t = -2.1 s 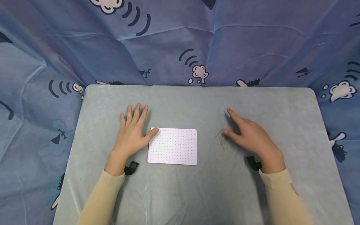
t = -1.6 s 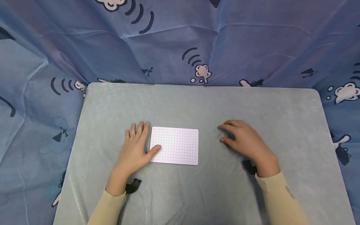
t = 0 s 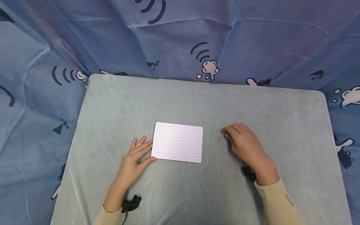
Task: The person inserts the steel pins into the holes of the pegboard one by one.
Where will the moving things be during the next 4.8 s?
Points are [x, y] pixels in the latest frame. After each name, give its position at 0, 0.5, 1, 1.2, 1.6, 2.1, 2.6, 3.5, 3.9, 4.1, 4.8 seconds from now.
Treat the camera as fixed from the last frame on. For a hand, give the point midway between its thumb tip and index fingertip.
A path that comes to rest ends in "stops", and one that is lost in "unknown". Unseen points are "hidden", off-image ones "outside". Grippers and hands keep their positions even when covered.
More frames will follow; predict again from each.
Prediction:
thin steel pin: [223, 133] [219, 137] [203, 140] [200, 140] [198, 142] stops
right hand: [230, 134] [225, 138] [211, 142] [207, 143] [205, 143] [204, 145] [209, 142] [239, 140] stops

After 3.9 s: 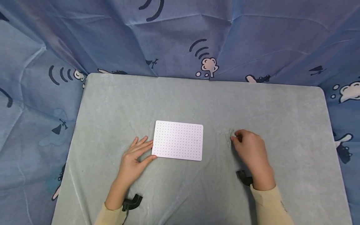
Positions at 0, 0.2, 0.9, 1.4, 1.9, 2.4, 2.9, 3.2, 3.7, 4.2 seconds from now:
thin steel pin: hidden hidden [233, 135] [233, 134] [234, 134] [223, 134] [200, 143] [198, 142] stops
right hand: [239, 136] [239, 136] [239, 135] [241, 135] [243, 134] [230, 135] [208, 144] [205, 145] stops

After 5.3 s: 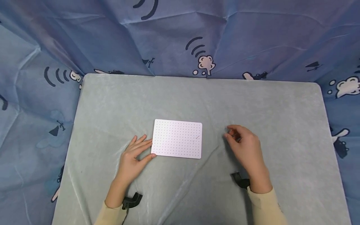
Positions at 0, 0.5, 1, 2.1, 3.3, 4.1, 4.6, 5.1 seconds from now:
thin steel pin: hidden hidden hidden [230, 134] [225, 134] [196, 145] [189, 146] [188, 146]
right hand: [231, 132] [237, 132] [236, 133] [239, 133] [231, 134] [204, 147] [196, 147] [196, 147]

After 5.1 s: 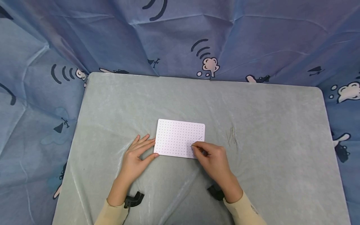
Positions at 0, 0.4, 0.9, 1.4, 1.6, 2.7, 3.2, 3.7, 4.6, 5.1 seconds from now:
right hand: [199, 148] [198, 148] [198, 148] [217, 143] [233, 136] [239, 134] stops

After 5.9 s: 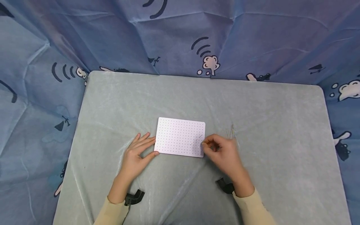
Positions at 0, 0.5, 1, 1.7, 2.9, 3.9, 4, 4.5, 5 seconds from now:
thin steel pin: [201, 143] [195, 145] stops
right hand: [210, 145] [204, 148] [203, 148] [202, 148] [228, 136] [234, 136] stops

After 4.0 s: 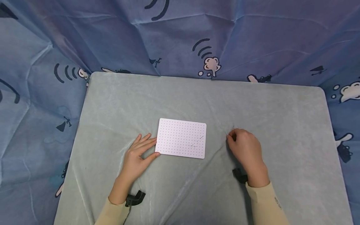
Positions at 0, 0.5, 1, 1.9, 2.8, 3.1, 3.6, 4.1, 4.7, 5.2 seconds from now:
thin steel pin: hidden [227, 133] [228, 134] [222, 137] [201, 143] stops
right hand: [235, 137] [236, 138] [237, 137] [230, 137] [209, 146] [207, 146] [206, 146] [206, 146] [215, 142] [238, 132]

